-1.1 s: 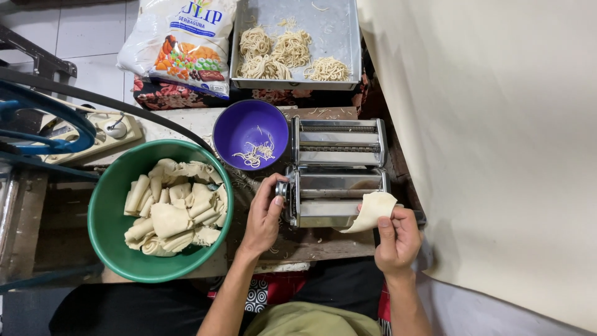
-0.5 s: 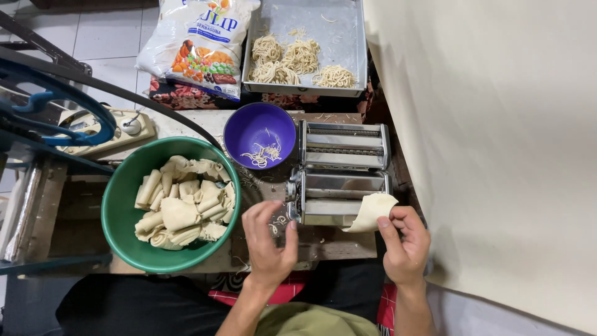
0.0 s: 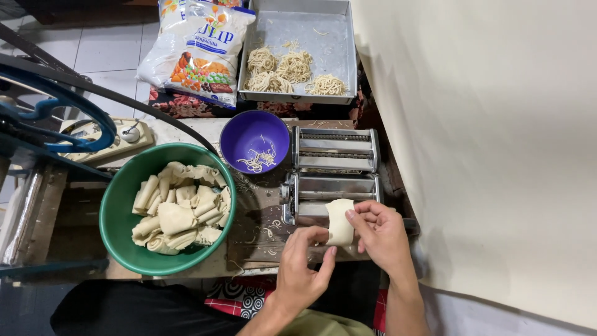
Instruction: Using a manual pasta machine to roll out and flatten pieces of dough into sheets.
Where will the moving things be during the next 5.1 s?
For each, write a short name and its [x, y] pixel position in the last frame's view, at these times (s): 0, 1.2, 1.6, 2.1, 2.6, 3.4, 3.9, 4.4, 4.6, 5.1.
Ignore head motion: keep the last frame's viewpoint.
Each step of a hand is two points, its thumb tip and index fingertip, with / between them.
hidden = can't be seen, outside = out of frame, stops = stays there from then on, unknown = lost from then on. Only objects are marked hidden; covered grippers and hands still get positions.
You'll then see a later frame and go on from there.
metal crank handle with black grip: [409, 224] [390, 222] [405, 249] [433, 211] [389, 190] [420, 242] [399, 175] [394, 226] [402, 242] [432, 209]
left hand: [332, 247]/[325, 234] [345, 226]/[344, 203] [348, 226]/[343, 203] [326, 256]/[322, 248] [339, 249]/[338, 241] [341, 239]/[350, 240] [342, 239]/[348, 241] [343, 238]/[349, 238] [342, 237]/[347, 239] [342, 240]/[340, 247]
right hand: [347, 212]/[349, 218] [396, 242]/[394, 219] [408, 277]/[412, 274] [457, 195]/[451, 194] [399, 179]/[384, 175] [454, 239]/[442, 246] [413, 151]/[396, 144] [388, 242]/[393, 232] [414, 268]/[407, 264] [466, 194]/[454, 194]

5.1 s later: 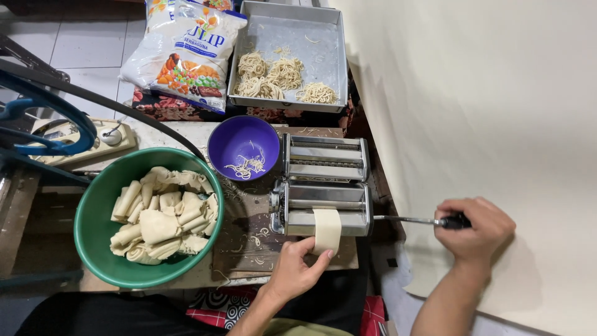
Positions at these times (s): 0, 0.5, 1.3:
metal crank handle with black grip: [420, 220] [379, 204] [416, 239]
right hand: [453, 206]/[441, 206] [381, 197]/[370, 188] [450, 232]/[437, 233]

